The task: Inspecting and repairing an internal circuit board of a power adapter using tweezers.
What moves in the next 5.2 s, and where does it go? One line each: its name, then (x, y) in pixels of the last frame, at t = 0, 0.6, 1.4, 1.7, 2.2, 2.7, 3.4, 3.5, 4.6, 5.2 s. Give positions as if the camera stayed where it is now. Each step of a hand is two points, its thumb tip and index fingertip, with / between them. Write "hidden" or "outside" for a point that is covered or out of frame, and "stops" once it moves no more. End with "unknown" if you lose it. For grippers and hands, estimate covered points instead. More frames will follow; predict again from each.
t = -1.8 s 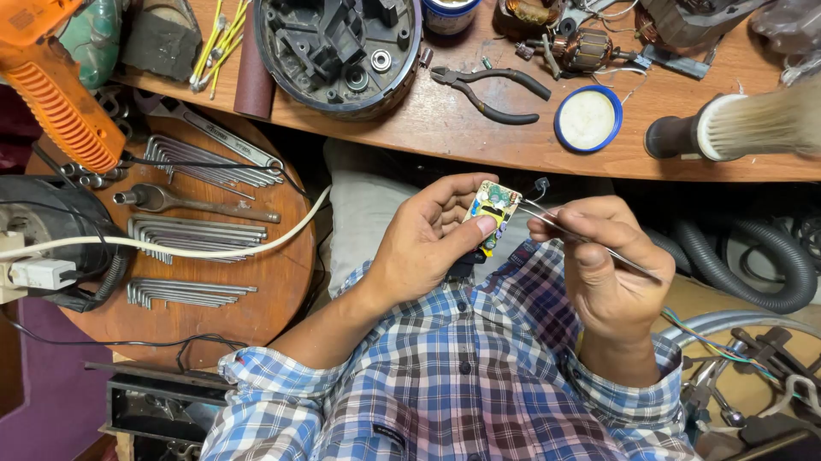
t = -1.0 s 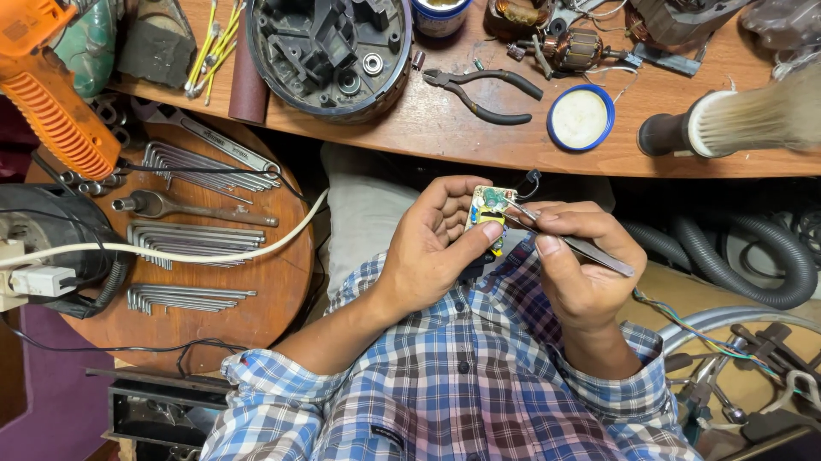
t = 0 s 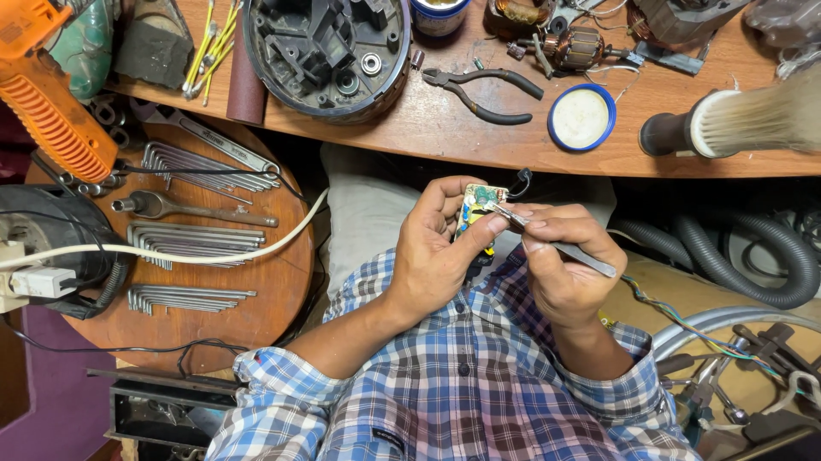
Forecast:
metal tweezers: (554, 241) (564, 235) (566, 239) (566, 240) (561, 232) (570, 235) (560, 238) (560, 237) (572, 235) (564, 235)
right hand: (525, 238)/(535, 233) (537, 235)/(550, 227) (539, 244)/(549, 238) (540, 247)/(551, 240) (542, 238)/(553, 228) (542, 238)/(553, 231) (533, 240)/(547, 236) (534, 241)/(547, 237) (546, 241)/(557, 230) (540, 239)/(552, 231)

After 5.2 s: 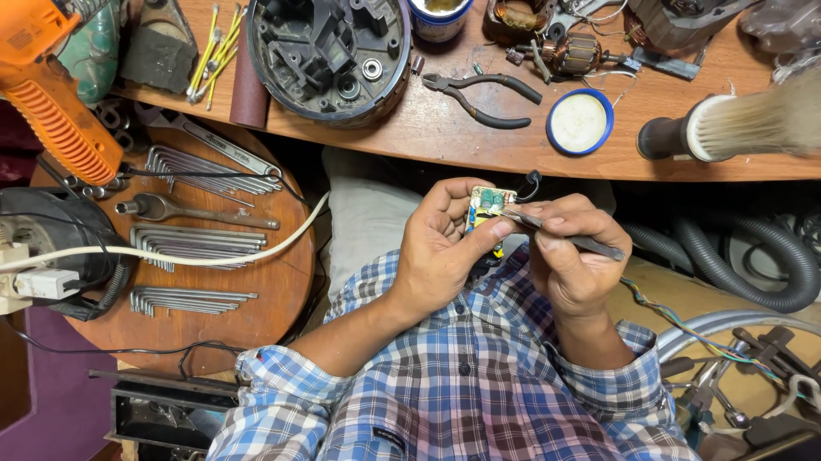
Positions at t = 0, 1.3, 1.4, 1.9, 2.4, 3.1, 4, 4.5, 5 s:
metal tweezers: (563, 234) (568, 235) (568, 236) (562, 236) (564, 240) (556, 238) (558, 229) (548, 238) (546, 242)
left hand: (509, 228)/(493, 186) (503, 230)/(485, 181) (502, 228)/(486, 180) (501, 227)/(486, 181) (498, 222)/(483, 180) (501, 221)/(486, 183) (498, 220)/(483, 181) stops
right hand: (540, 239)/(552, 231) (540, 238)/(551, 227) (540, 239)/(552, 228) (533, 237)/(543, 228) (536, 237)/(549, 232) (529, 234)/(540, 230) (526, 230)/(536, 222) (517, 231)/(527, 228) (516, 234)/(525, 231)

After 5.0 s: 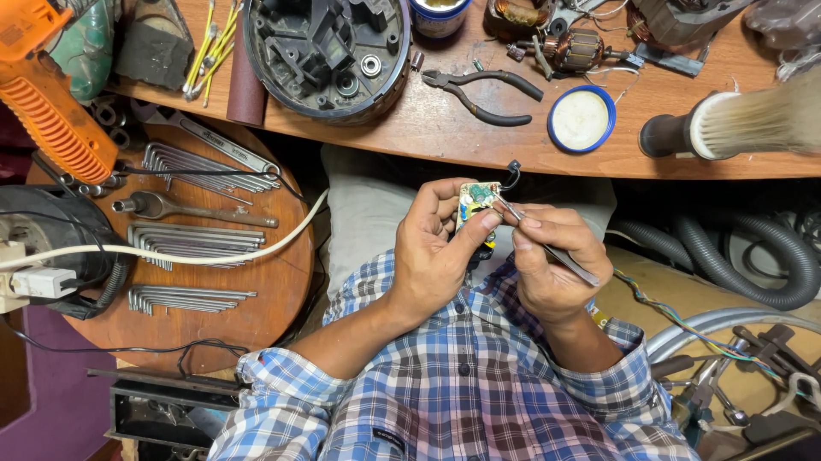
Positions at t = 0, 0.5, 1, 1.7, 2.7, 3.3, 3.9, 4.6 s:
power adapter circuit board with black plug: (477, 216) (479, 216) (483, 219) (483, 218) (478, 217) (486, 216) (490, 230) (472, 247)
metal tweezers: (546, 242) (542, 247) (558, 242) (559, 240) (544, 247) (557, 243) (621, 273) (555, 225)
left hand: (494, 218)/(477, 183) (496, 216)/(479, 183) (500, 223)/(484, 184) (504, 222)/(487, 182) (495, 217)/(479, 184) (505, 223)/(487, 180) (503, 256)/(497, 201) (491, 284)/(485, 153)
right hand: (516, 234)/(525, 231) (512, 233)/(521, 233) (527, 236)/(539, 230) (529, 235)/(541, 229) (511, 232)/(521, 230) (530, 234)/(541, 229) (600, 277)/(607, 258) (508, 253)/(513, 221)

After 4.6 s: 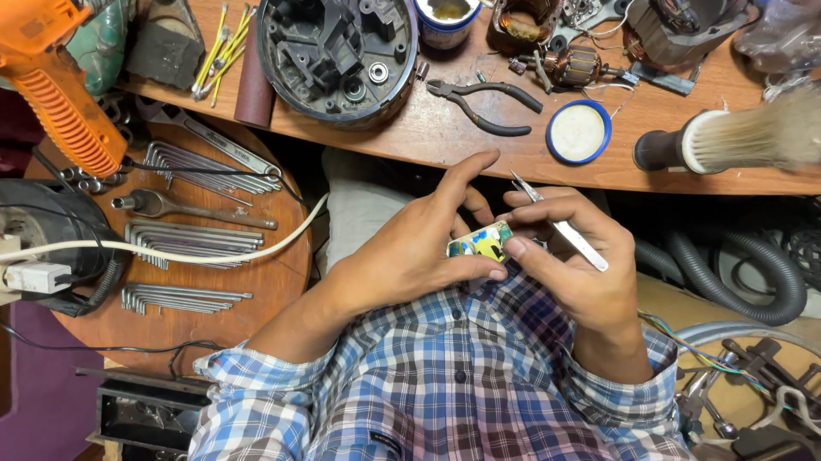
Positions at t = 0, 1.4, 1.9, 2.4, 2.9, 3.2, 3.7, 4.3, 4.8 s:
power adapter circuit board with black plug: (480, 245) (465, 191) (469, 200) (468, 190) (471, 192) (475, 195) (466, 188) (460, 185) (458, 185)
metal tweezers: (562, 225) (595, 242) (570, 231) (570, 225) (585, 235) (585, 238) (571, 242) (558, 244) (549, 245)
left hand: (499, 281)/(495, 152) (465, 204)/(483, 167) (465, 207)/(489, 186) (478, 217)/(479, 166) (484, 226)/(474, 166) (485, 228)/(478, 166) (489, 227)/(472, 159) (486, 222)/(461, 160) (491, 220)/(461, 162)
right hand: (515, 252)/(521, 220) (566, 231)/(572, 224) (520, 229)/(538, 223) (541, 226)/(558, 197) (565, 240)/(575, 210) (565, 242)/(585, 209) (548, 248)/(565, 221) (534, 250)/(551, 225) (529, 246)/(545, 232)

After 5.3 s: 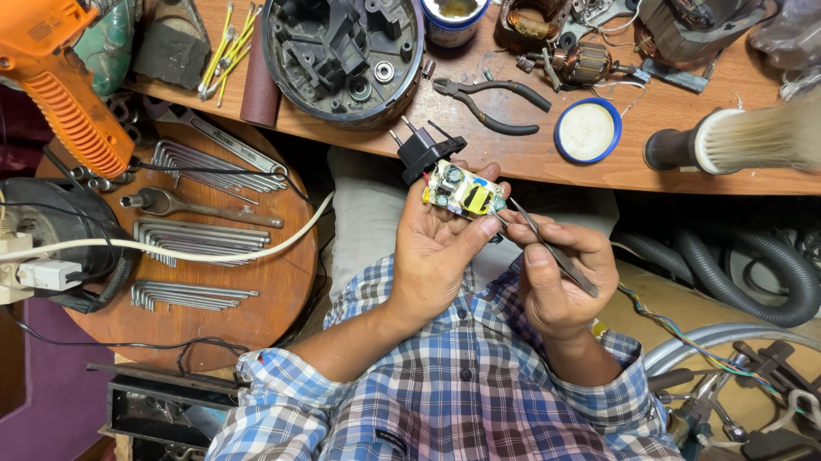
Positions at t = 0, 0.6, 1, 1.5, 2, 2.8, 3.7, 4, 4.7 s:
metal tweezers: (552, 248) (535, 259) (538, 258) (554, 263) (550, 264) (548, 262) (552, 256) (550, 256) (530, 256)
right hand: (532, 250)/(548, 238) (514, 254)/(529, 251) (521, 255)/(536, 248) (538, 263)/(554, 253) (529, 263)/(543, 254) (522, 259)/(535, 247) (530, 250)/(538, 237) (526, 251)/(534, 239) (507, 245)/(516, 236)

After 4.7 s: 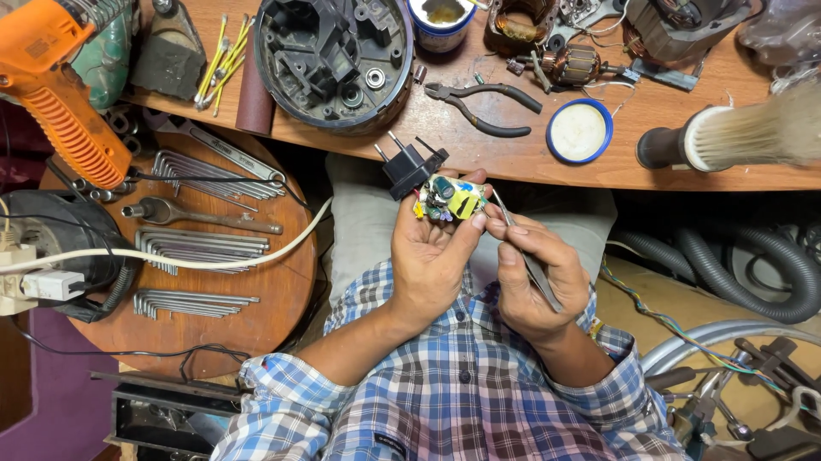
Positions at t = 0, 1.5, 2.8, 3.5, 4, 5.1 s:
metal tweezers: (526, 254) (551, 265) (556, 254) stops
left hand: (482, 220)/(451, 173) (483, 233)/(467, 171) (488, 232)/(458, 174) stops
right hand: (502, 243)/(511, 234) (526, 262)/(535, 255) (533, 254)/(541, 244) (528, 261)/(538, 251) (532, 257)/(544, 250) (540, 256)/(551, 248)

